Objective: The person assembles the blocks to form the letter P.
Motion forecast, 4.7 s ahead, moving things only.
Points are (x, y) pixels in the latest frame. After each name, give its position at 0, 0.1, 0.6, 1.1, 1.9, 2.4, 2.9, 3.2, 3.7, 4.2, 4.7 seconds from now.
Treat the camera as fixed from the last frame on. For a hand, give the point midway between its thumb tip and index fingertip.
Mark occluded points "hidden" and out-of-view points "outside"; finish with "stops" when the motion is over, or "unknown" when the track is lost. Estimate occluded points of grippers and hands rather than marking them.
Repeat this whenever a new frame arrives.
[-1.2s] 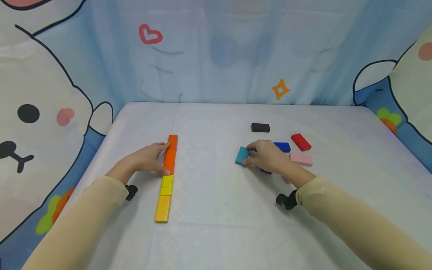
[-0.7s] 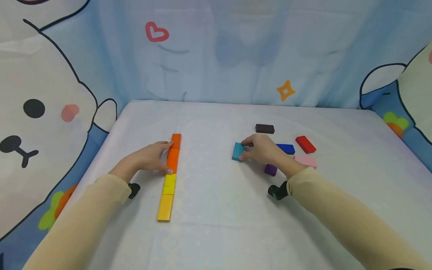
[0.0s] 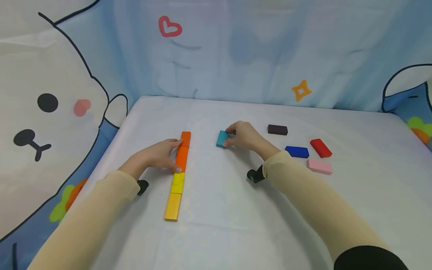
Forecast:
teal block: (223, 139) (220, 138) (210, 133) (198, 129) (191, 126) (188, 126) stops
right hand: (237, 138) (235, 137) (224, 132) (213, 127) (206, 125) (203, 124) stops

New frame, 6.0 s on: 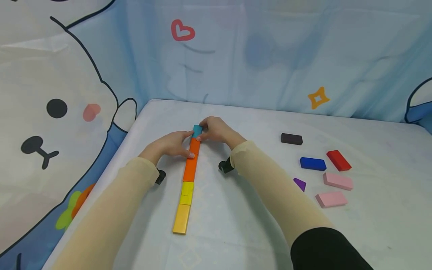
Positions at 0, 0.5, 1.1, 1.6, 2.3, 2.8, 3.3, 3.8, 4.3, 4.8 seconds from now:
dark brown block: (292, 139) (292, 139) (292, 139) (292, 139) (292, 139) (291, 139) (291, 138) (273, 140) (250, 139) (235, 136)
right hand: (211, 132) (211, 132) (213, 131) (240, 132) (303, 132) (311, 138) (309, 139) (292, 139) (270, 138) (254, 135)

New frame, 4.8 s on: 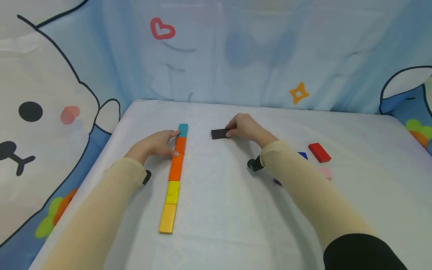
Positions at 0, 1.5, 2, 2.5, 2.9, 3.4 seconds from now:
dark brown block: (220, 133) (198, 130) stops
right hand: (239, 132) (216, 128) (215, 127) (215, 128) (215, 127) (226, 128)

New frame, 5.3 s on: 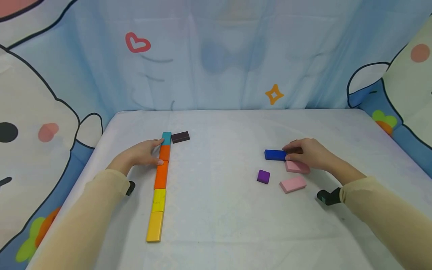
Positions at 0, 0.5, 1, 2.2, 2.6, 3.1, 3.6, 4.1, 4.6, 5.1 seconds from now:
dark blue block: (275, 154) (270, 153) (247, 148) (206, 139) (200, 136) stops
right hand: (294, 153) (288, 152) (266, 146) (226, 138) (220, 135) stops

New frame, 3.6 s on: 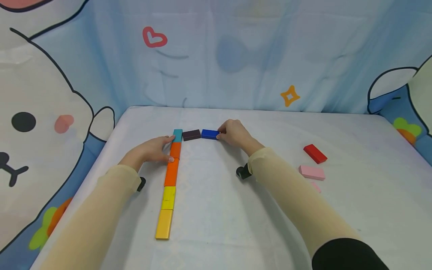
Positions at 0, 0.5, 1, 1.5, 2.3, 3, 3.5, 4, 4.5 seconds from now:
right hand: (230, 134) (230, 134) (229, 134) (229, 134) (246, 136) (299, 137) (325, 148) (334, 155) (326, 152)

